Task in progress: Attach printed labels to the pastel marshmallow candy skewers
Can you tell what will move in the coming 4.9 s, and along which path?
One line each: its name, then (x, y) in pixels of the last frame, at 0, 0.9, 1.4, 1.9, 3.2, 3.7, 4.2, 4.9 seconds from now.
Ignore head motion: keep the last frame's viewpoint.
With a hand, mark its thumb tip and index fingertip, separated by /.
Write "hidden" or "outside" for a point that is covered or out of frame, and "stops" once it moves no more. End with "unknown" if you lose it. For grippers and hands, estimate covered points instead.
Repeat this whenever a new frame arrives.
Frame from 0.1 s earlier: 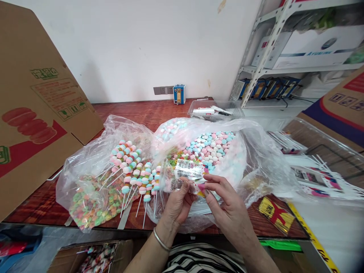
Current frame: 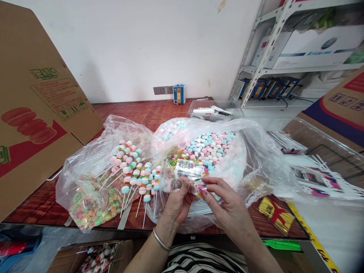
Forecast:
clear printed candy wrapper: (188, 187) (184, 188) (154, 187) (70, 216) (138, 189) (147, 190) (148, 189) (151, 190)
pastel marshmallow skewer: hidden hidden hidden hidden (174, 190) (184, 199) (186, 195) (185, 201)
left hand: (187, 181)/(187, 182) (189, 185)/(185, 185) (154, 186)/(147, 186) (74, 222)/(64, 218) (136, 186)/(134, 190) (149, 186)/(149, 185) (151, 186)/(150, 186) (153, 185)/(152, 185)
right hand: (204, 192)/(199, 193) (196, 197)/(190, 193) unknown

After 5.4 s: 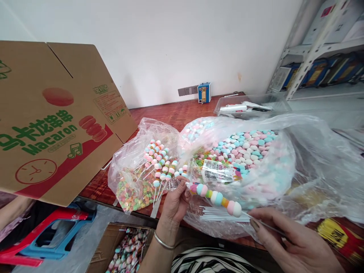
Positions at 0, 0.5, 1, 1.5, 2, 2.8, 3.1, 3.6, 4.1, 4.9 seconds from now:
clear printed candy wrapper: (182, 184) (180, 186) (184, 186) (191, 177) (192, 175) (197, 173) (201, 173) (198, 174) (202, 174) (203, 177)
pastel marshmallow skewer: (217, 198) (216, 201) (216, 202) (213, 197) (215, 193) (213, 191) (217, 190) (216, 193) (218, 190) (215, 191)
left hand: (184, 181)/(183, 180) (185, 181)/(183, 180) (187, 181)/(186, 180) (193, 172)/(193, 169) (199, 168)/(197, 170) (199, 167)/(209, 177) (204, 169)/(215, 179) (201, 166)/(204, 167) (203, 168)/(210, 172) (204, 168)/(209, 177)
right hand: (253, 224)/(249, 216) (253, 226)/(245, 221) (252, 223)/(248, 219) (238, 214)/(231, 223) (234, 220)/(232, 221) (230, 217)/(227, 215) (233, 207)/(232, 216) (233, 211)/(231, 217) (233, 209)/(230, 211) (230, 212)/(227, 215)

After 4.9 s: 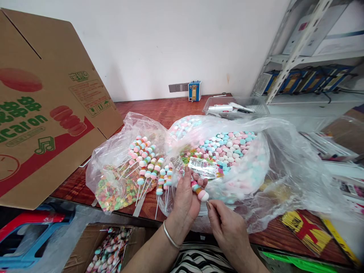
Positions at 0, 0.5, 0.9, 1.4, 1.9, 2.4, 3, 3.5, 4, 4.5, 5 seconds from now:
clear printed candy wrapper: (187, 174) (187, 171) (186, 172) (193, 173) (193, 171) (194, 172) (190, 172) (194, 173) (195, 169) (196, 171) (190, 169)
pastel marshmallow skewer: (197, 188) (198, 189) (197, 185) (200, 184) (202, 184) (200, 181) (199, 185) (201, 183) (202, 180) (201, 182) (197, 178)
left hand: (188, 166)/(192, 174) (192, 170)/(194, 169) (191, 167)/(192, 171) (195, 170)/(202, 174) (197, 168)/(201, 169) (195, 164)/(194, 165) (190, 163)/(192, 164) (194, 164)/(197, 169) (198, 164)/(198, 165) (192, 163)/(198, 162) (182, 157)/(189, 159)
right hand: (209, 208)/(207, 210) (210, 205)/(210, 217) (210, 206)/(210, 202) (211, 198)/(207, 210) (211, 204)/(208, 206) (214, 202)/(212, 198) (217, 204)/(215, 213) (213, 204)/(210, 203) (214, 204)/(215, 212) (216, 203)/(210, 214) (216, 201)/(209, 201)

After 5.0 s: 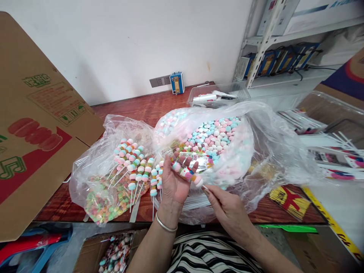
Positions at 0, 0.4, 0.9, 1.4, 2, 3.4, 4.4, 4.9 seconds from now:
clear printed candy wrapper: (178, 166) (178, 161) (184, 162) (185, 162) (182, 165) (187, 165) (188, 167) (192, 164)
pastel marshmallow skewer: (187, 174) (189, 173) (192, 172) (192, 172) (190, 174) (195, 172) (195, 174) (198, 174)
left hand: (169, 155)/(176, 156) (174, 155)/(179, 154) (183, 158)/(189, 162) (183, 158)/(194, 160) (177, 151)/(180, 148) (187, 157)/(191, 160) (187, 158)/(193, 161) (188, 157)/(200, 161)
right hand: (207, 193)/(201, 193) (206, 192)/(201, 195) (209, 194)/(205, 187) (212, 186)/(208, 198) (208, 188)/(204, 198) unknown

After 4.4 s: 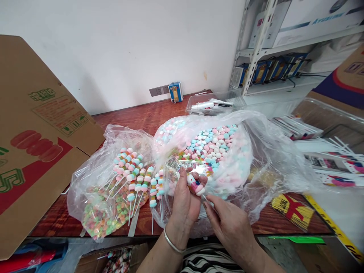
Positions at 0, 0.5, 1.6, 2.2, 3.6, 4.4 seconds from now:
clear printed candy wrapper: (187, 176) (189, 174) (205, 163) (206, 166) (210, 170) (187, 172)
pastel marshmallow skewer: (193, 184) (196, 184) (206, 175) (206, 177) (209, 180) (193, 182)
left hand: (185, 167)/(191, 170) (186, 166)/(198, 170) (208, 181)/(210, 182) (211, 184)/(213, 183) (209, 188)/(209, 168) (188, 165)/(191, 166)
right hand: (208, 205)/(205, 200) (205, 201)/(204, 209) (216, 188)/(212, 181) (215, 189)/(210, 183) (218, 189)/(213, 187) (212, 209)/(207, 208)

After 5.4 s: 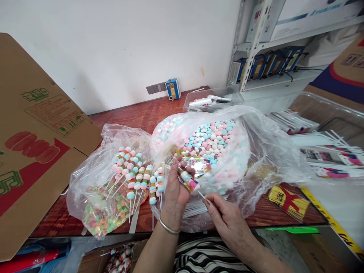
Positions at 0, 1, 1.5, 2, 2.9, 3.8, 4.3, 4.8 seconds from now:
clear printed candy wrapper: (184, 174) (187, 170) (189, 175) (190, 177) (189, 178) (199, 165) stops
pastel marshmallow skewer: (189, 180) (192, 177) (193, 181) (193, 184) (192, 185) (200, 171) stops
left hand: (177, 159)/(181, 158) (175, 158)/(181, 156) (187, 162)/(189, 160) (192, 165)/(193, 164) (191, 165)/(193, 169) (204, 174)/(197, 163) (199, 172)/(196, 167) (202, 174)/(197, 166)
right hand: (206, 201)/(202, 207) (211, 202)/(206, 203) (207, 202)/(203, 205) (205, 191)/(201, 186) (199, 189)/(197, 189) (205, 179)/(202, 180) (201, 183)/(198, 186) (201, 185)/(199, 186)

